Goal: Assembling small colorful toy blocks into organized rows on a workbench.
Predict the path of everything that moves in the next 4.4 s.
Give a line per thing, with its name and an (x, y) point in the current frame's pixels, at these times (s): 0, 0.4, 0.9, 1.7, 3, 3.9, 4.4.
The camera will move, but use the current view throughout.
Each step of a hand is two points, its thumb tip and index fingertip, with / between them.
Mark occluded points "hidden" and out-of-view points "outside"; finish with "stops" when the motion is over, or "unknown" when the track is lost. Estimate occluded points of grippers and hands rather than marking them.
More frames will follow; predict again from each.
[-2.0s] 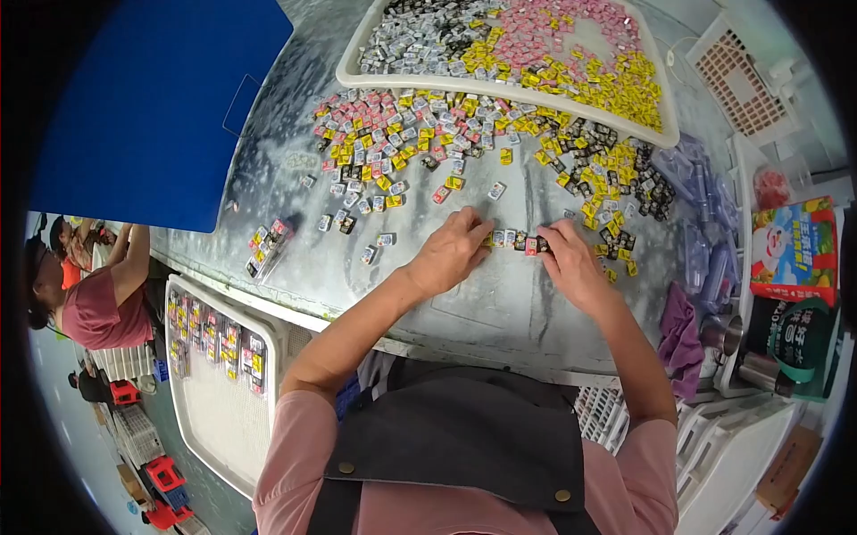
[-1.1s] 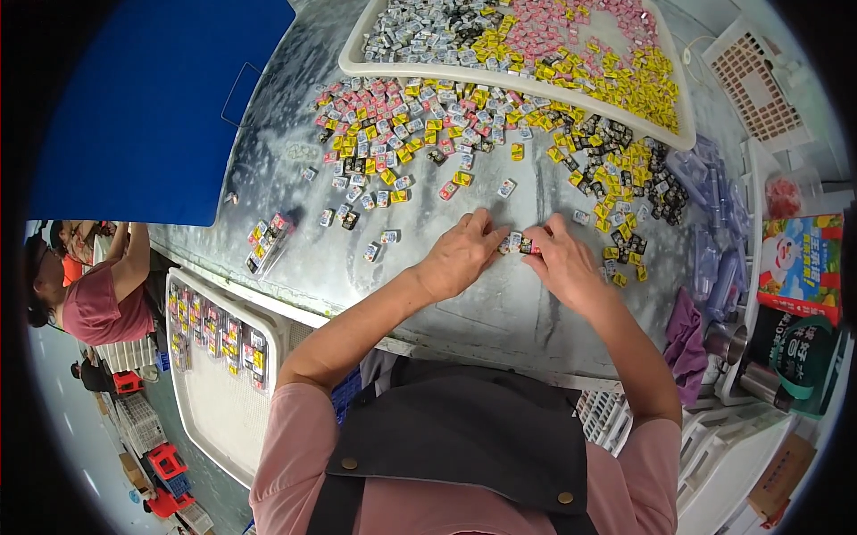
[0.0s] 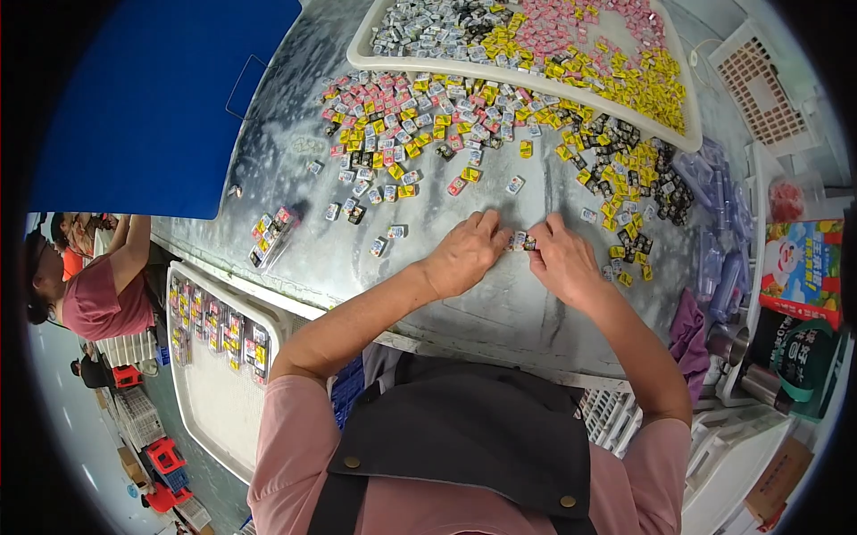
long row of colorful toy blocks: (520, 241) (517, 252) (486, 305) (486, 301) (481, 300) (472, 302) (486, 286)
clear plastic blister tray: (505, 294) (505, 294) hidden hidden hidden (473, 305) (488, 289)
left hand: (498, 253)/(507, 230) (494, 262)/(503, 241) (461, 308)/(477, 288) (451, 311)/(468, 289) (472, 314)/(482, 289) (460, 315)/(466, 286) (467, 312)/(477, 294)
right hand: (537, 253)/(536, 236) (536, 265)/(537, 246) (497, 324)/(503, 311) (509, 320)/(511, 308) (503, 314)/(504, 306) (497, 318)/(496, 296) (505, 317)/(499, 292)

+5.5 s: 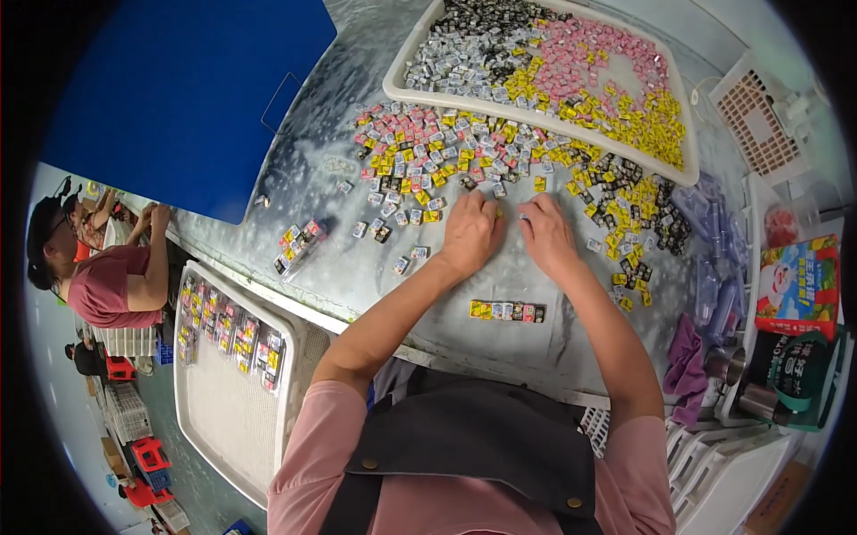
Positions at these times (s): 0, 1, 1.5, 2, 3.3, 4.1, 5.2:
long row of colorful toy blocks: (508, 310) (508, 310) (508, 310) (508, 310) (508, 310) hidden (435, 275)
short row of colorful toy blocks: (501, 211) (500, 238) (511, 259) (511, 291) (510, 296) hidden (427, 257)
clear plastic blister tray: (508, 308) (508, 308) (508, 308) (508, 308) (508, 308) hidden (433, 271)
left hand: (499, 223)/(496, 199) (489, 244)/(489, 231) (501, 264)/(501, 251) (498, 299)/(502, 282) (499, 305)/(510, 285) (488, 332)/(490, 293) (385, 278)/(385, 272)
right hand: (526, 224)/(525, 203) (511, 245)/(508, 227) (519, 266)/(520, 249) (518, 299)/(519, 284) (532, 311)/(521, 298) (487, 361)/(497, 298) (479, 259)/(480, 260)

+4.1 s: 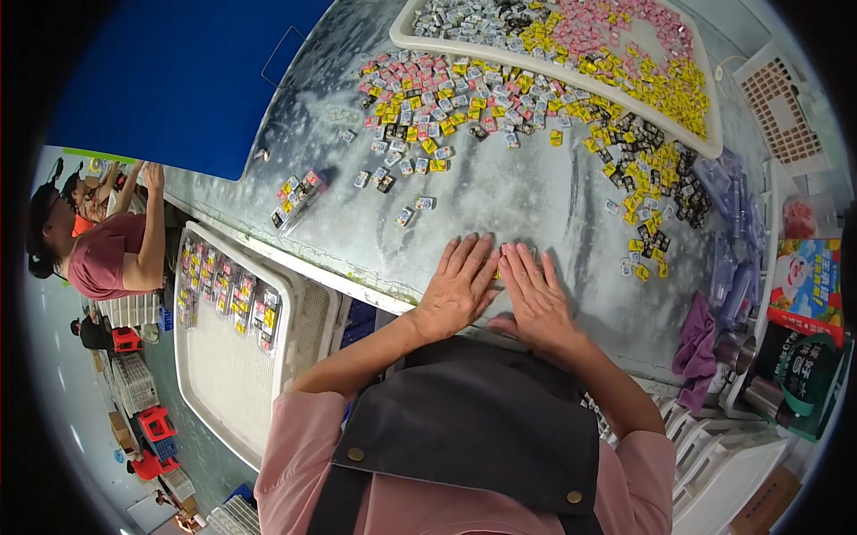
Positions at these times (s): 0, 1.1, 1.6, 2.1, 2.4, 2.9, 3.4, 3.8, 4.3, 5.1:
long row of colorful toy blocks: hidden (439, 230) (317, 191) (310, 193) (303, 196) (314, 190) (321, 189) (321, 186) (325, 187) (222, 251)
short row of colorful toy blocks: hidden (431, 210) (305, 182) (300, 183) (293, 184) (302, 181) (310, 180) (311, 174) (316, 175) (211, 246)
clear plastic blister tray: hidden (436, 226) (315, 189) (308, 192) (301, 194) (312, 188) (318, 188) (319, 184) (322, 185) (220, 250)
stack of clear trays filled with blocks: (297, 201) (297, 201) (297, 201) (297, 201) (297, 201) (305, 198) (310, 200) (310, 199) (314, 199) (211, 271)
left hand: (494, 293)/(498, 252) (385, 233)/(387, 227) (283, 212)/(286, 212) (280, 213)/(279, 208) (273, 213)/(275, 212) (284, 213)/(293, 219) (295, 206)/(306, 219) (288, 197)/(302, 213) (297, 203)/(311, 211) (208, 275)/(220, 271)
right hand: (491, 324)/(505, 257) (487, 215)/(488, 216) (339, 156)/(347, 154) (327, 167)/(337, 172) (319, 174)/(332, 176) (324, 169)/(345, 176) (339, 161)/(352, 165) (341, 157)/(357, 167) (342, 162)/(361, 170) (229, 223)/(240, 224)

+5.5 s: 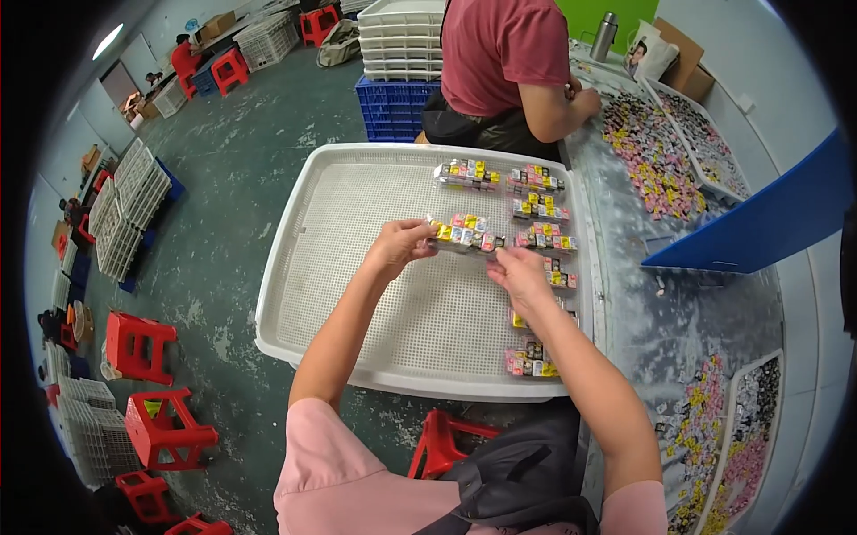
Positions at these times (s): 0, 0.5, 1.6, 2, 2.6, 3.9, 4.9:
long row of colorful toy blocks: (466, 237) (459, 208) (477, 197) (480, 199) hidden hidden (549, 255)
short row of colorful toy blocks: (469, 222) (461, 199) (473, 189) hidden hidden hidden hidden
clear plastic blister tray: (466, 234) (459, 210) (470, 200) (469, 197) hidden hidden hidden
stack of clear trays filled with blocks: (465, 242) (459, 216) (473, 205) (472, 203) (477, 183) (479, 208) (479, 208)
clear plastic blister tray: hidden hidden hidden hidden hidden outside (688, 533)
left hand: (433, 226)/(434, 226) (430, 206)/(432, 209) (476, 230)/(471, 183) (459, 226)/(459, 185) (478, 193)/(465, 158) (646, 431)/(663, 416) (661, 440)/(681, 418)
right hand: (495, 247)/(490, 247) (482, 226)/(493, 222) (558, 372)/(548, 361) (603, 455)/(599, 446) (585, 488)/(582, 478) outside (626, 520)/(640, 517)

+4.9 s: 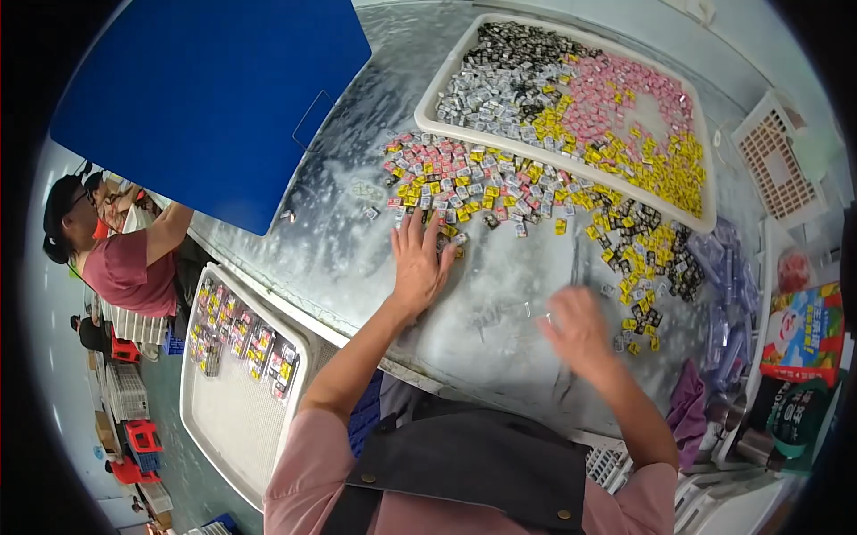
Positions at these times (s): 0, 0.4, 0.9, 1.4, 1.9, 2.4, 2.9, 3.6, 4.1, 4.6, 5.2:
clear plastic blister tray: (516, 321) (502, 350) stops
row of black, pink and yellow blocks: hidden hidden hidden hidden hidden hidden (516, 267) (529, 274) (533, 276) (539, 281) (547, 281)
yellow toy block: hidden hidden (543, 309) (543, 309) (543, 309) (543, 309) (543, 309) (543, 309) (543, 309) (553, 307) (568, 286)
left hand: (453, 248)/(435, 215) (534, 246)/(528, 211) (504, 276)/(500, 243) (501, 379)/(515, 358) (516, 267)/(521, 251) (518, 300)/(522, 281) (501, 278)/(505, 259) (512, 284)/(524, 262) (516, 284)/(527, 258) (527, 288)/(536, 264) (544, 292)/(546, 266)
right hand: (542, 325)/(550, 306) (554, 269)/(560, 242) (554, 284)/(549, 263) (570, 296)/(566, 278) (555, 272)/(559, 262) (552, 288)/(551, 267) (530, 279)/(531, 261) (543, 308)/(553, 284) (556, 301)/(563, 289) (550, 319)/(559, 307) (565, 294)/(569, 277)

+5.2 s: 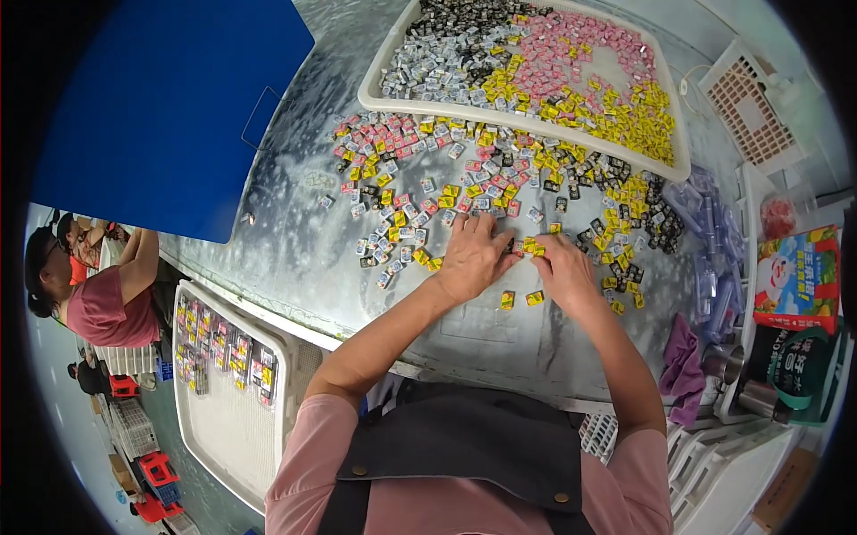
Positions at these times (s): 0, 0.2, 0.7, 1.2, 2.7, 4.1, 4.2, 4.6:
left hand: (515, 260)/(514, 231) (514, 255)/(513, 234) (460, 273)/(460, 248) (480, 225)/(484, 213) (477, 257)/(484, 234) (481, 258)/(481, 231) (480, 259)/(484, 236) (485, 259)/(495, 238)
right hand: (538, 259)/(540, 241) (538, 253)/(538, 234) (549, 302)/(550, 290) (561, 256)/(560, 235) (523, 280)/(521, 263) (544, 263)/(549, 236) (539, 260)/(541, 234) (532, 262)/(530, 247)

